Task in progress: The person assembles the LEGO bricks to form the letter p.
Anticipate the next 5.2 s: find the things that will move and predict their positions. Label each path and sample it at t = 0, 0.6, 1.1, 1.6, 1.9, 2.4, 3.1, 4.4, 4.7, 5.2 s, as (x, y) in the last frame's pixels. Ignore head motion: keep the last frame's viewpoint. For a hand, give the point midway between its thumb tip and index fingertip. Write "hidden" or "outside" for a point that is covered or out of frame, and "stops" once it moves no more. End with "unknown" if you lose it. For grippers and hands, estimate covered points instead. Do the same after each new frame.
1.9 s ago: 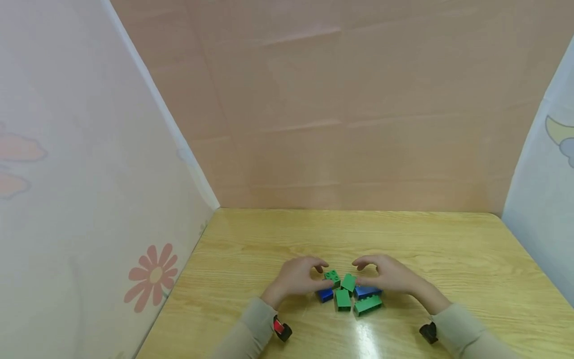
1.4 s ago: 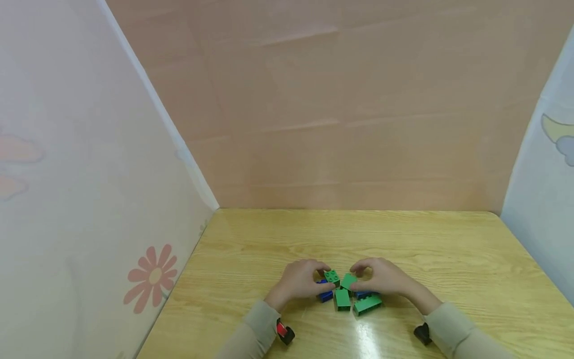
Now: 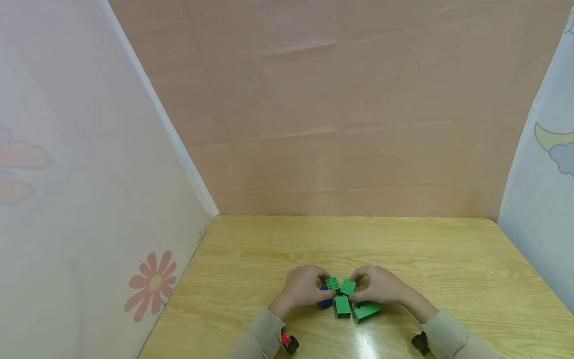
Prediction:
small green square brick: (333, 284) (333, 279) (334, 274) (337, 266) (339, 264) (340, 259) (341, 262) stops
small green square brick: (348, 287) (351, 278) (355, 269) (356, 257) (357, 251) (355, 250) (350, 250) (343, 252) stops
left hand: (339, 293) (339, 285) (340, 278) (344, 272) (345, 269) stops
right hand: (354, 295) (358, 283) (362, 274) (364, 262) (363, 257) (362, 255) (356, 255) (347, 253) stops

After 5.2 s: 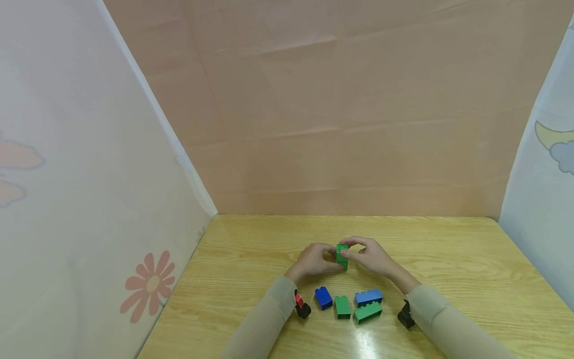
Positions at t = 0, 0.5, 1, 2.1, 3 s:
right hand: (347, 251) (345, 252) (345, 253) (348, 251) (363, 261)

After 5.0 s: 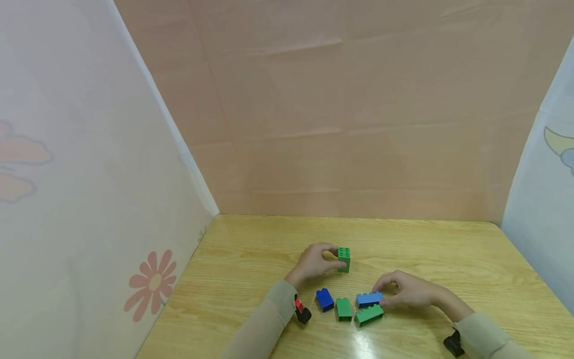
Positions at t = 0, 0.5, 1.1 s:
long light blue brick: (370, 299) (370, 295) (366, 283)
right hand: (385, 304) (385, 299) (380, 286)

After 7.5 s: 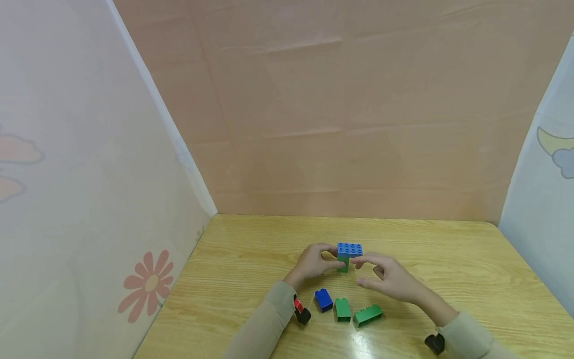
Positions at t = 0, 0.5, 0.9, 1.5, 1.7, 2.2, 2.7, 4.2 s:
small green square brick: (343, 309) (343, 309) (343, 309) (343, 309) (342, 309) (343, 305) (345, 294) (347, 252)
right hand: (360, 275) (352, 294) (348, 307) (347, 315) (347, 315) (347, 311) (349, 301) (354, 256)

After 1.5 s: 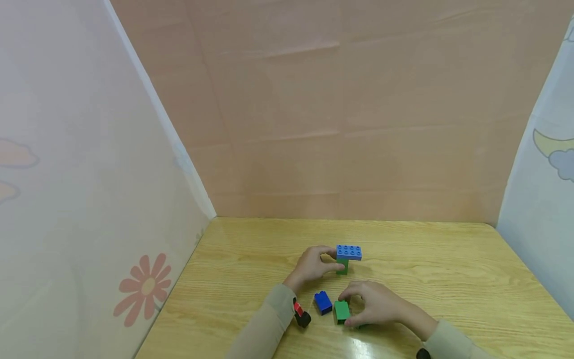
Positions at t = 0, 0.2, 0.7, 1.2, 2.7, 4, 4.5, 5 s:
small green square brick: (342, 312) (342, 312) (342, 307) (344, 297) (346, 254) (345, 244) stops
right hand: (347, 317) (347, 318) (347, 313) (349, 304) (353, 258) (351, 245) (350, 241) (349, 240)

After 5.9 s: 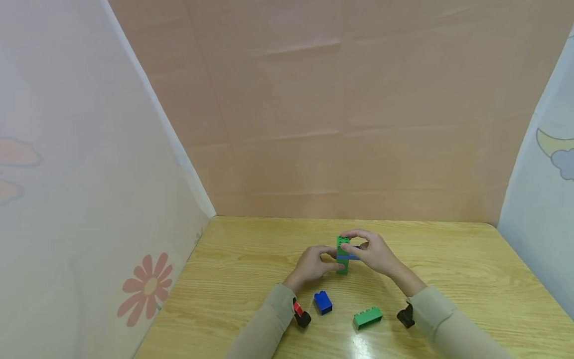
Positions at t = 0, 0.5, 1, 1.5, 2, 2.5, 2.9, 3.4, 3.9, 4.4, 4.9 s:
right hand: (347, 245) (347, 245) (357, 243) (357, 258) (347, 283) (340, 296) (335, 299) (331, 303) stops

